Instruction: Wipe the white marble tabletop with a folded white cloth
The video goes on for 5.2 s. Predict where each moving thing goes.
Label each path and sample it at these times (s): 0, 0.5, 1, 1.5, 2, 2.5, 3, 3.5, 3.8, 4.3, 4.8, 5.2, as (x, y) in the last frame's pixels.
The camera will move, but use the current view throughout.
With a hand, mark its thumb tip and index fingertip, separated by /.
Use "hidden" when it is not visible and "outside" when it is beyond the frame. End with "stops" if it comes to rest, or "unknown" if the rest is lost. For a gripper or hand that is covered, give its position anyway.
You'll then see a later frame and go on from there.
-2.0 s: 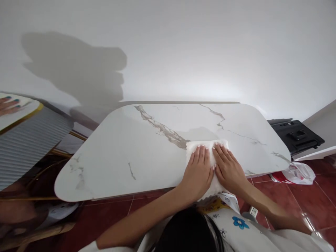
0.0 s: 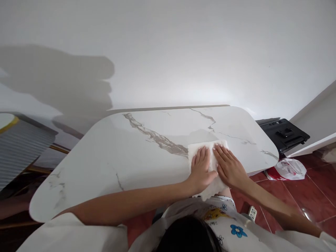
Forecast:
folded white cloth: (209, 168) (215, 136) (207, 112) (209, 118) (215, 160) (227, 144) (215, 117) (212, 111) (218, 125) (235, 157) (232, 129) (221, 111)
left hand: (213, 171)/(209, 148) (217, 132)/(214, 124) (209, 109)/(207, 105) (210, 116)/(208, 109) (218, 163)/(215, 143) (231, 143)/(226, 131) (218, 116)/(217, 109) (216, 111)/(215, 105) (222, 126)/(219, 117) (240, 159)/(236, 142) (235, 127)/(233, 119) (223, 110)/(223, 106)
right hand: (217, 164)/(212, 148) (220, 133)/(217, 124) (211, 109)/(209, 105) (212, 117)/(211, 110) (223, 157)/(217, 143) (233, 140)/(227, 130) (219, 115)/(218, 109) (217, 111)/(216, 105) (222, 124)/(220, 116) (241, 155)/(235, 141) (236, 127)/(233, 119) (224, 110)/(223, 105)

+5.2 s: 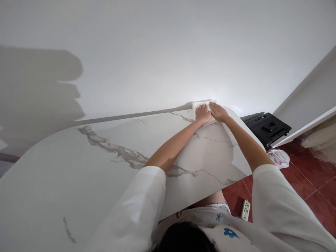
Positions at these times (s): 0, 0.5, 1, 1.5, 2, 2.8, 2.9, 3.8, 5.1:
folded white cloth: (206, 112) (208, 121) (227, 155) (222, 132) (210, 110) (229, 142) (234, 154) (226, 117) (94, 130)
left hand: (209, 111)/(208, 106) (211, 120)/(210, 113) (234, 156)/(227, 141) (227, 132)/(223, 122) (216, 110)/(211, 104) (236, 142)/(231, 132) (242, 154)/(236, 141) (231, 115)/(228, 110) (92, 129)/(99, 120)
right hand: (209, 111)/(208, 105) (213, 119)/(211, 112) (234, 152)/(227, 139) (227, 129)/(222, 120) (214, 108)/(211, 103) (236, 140)/(232, 130) (243, 151)/(237, 139) (231, 114)/(228, 109) (97, 126)/(100, 119)

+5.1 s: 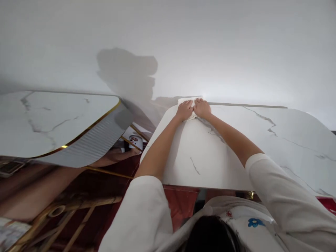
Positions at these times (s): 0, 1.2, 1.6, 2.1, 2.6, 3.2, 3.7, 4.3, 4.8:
folded white cloth: (191, 108) (166, 138) (179, 114) (180, 109) (167, 137) (187, 146) (194, 115) (195, 110) (188, 136)
left hand: (191, 107)/(194, 102) (162, 134)/(165, 125) (176, 110)/(179, 104) (177, 105)/(180, 101) (162, 134)/(168, 123) (184, 144)/(185, 133) (192, 111)/(193, 105) (193, 106)/(196, 102) (185, 133)/(189, 123)
right hand: (195, 105)/(195, 101) (164, 137)/(167, 124) (177, 112)/(180, 104) (179, 108)/(182, 101) (163, 138)/(169, 124) (186, 151)/(188, 134) (193, 114)/(195, 105) (195, 108)/(197, 102) (185, 138)/(190, 124)

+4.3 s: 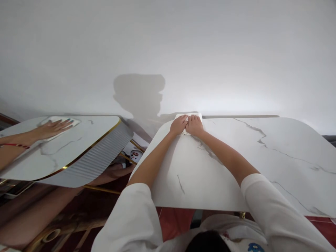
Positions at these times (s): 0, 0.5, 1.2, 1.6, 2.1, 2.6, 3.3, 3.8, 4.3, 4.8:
folded white cloth: (188, 124) (179, 151) (188, 152) (195, 130) (196, 121) (196, 131) (198, 182) (204, 138) (205, 120) (207, 124)
left hand: (186, 121)/(189, 116) (176, 149)/(180, 139) (184, 151)/(188, 139) (193, 127)/(195, 121) (194, 117)/(196, 114) (193, 129)/(196, 123) (195, 177)/(197, 160) (203, 135)/(204, 127) (206, 116)/(207, 115) (206, 122)/(208, 118)
right hand: (187, 123)/(189, 116) (175, 154)/(181, 140) (183, 157)/(188, 142) (193, 131)/(195, 122) (195, 119)/(197, 116) (194, 133)/(197, 123) (197, 187)/(198, 165) (204, 140)/(204, 129) (206, 119)/(206, 116) (208, 126)/(208, 117)

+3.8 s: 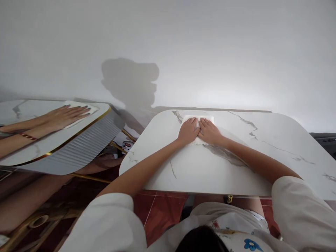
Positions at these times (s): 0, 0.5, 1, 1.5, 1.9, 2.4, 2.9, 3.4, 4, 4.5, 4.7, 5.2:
folded white cloth: (198, 130) (200, 112) (202, 116) (204, 159) (224, 164) (222, 118) (220, 112) (222, 123) (243, 180) (244, 140) (239, 125) (233, 114)
left hand: (198, 127)/(198, 119) (201, 108)/(202, 108) (201, 115)/(203, 110) (203, 157)/(205, 143) (223, 159)/(225, 145) (220, 114)/(223, 111) (219, 108)/(220, 109) (221, 121)/(222, 116) (241, 178)/(240, 159) (241, 136)/(245, 129) (236, 121)/(241, 117) (233, 109)/(235, 108)
right hand: (198, 131)/(199, 121) (201, 111)/(201, 109) (202, 118)/(203, 110) (204, 163)/(205, 146) (227, 165)/(224, 148) (224, 118)/(222, 112) (222, 110)/(220, 109) (224, 124)/(223, 116) (249, 182)/(242, 163) (247, 141)/(243, 130) (241, 125)/(239, 117) (237, 111)/(235, 107)

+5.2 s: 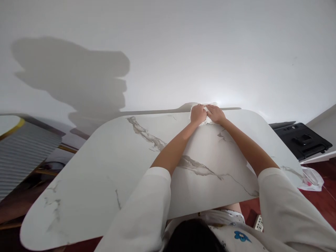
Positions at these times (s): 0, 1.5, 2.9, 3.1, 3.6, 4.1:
folded white cloth: (204, 114) (241, 164) (221, 126) (224, 144) (251, 174) (253, 146)
left hand: (203, 109)/(206, 108) (247, 161)/(244, 147) (222, 125)/(221, 117) (224, 143)/(223, 131) (256, 175)/(248, 153) (260, 143)/(252, 132)
right hand: (207, 111)/(205, 106) (246, 163)/(240, 146) (224, 126)/(223, 117) (228, 144)/(225, 131) (259, 173)/(251, 155) (261, 145)/(254, 133)

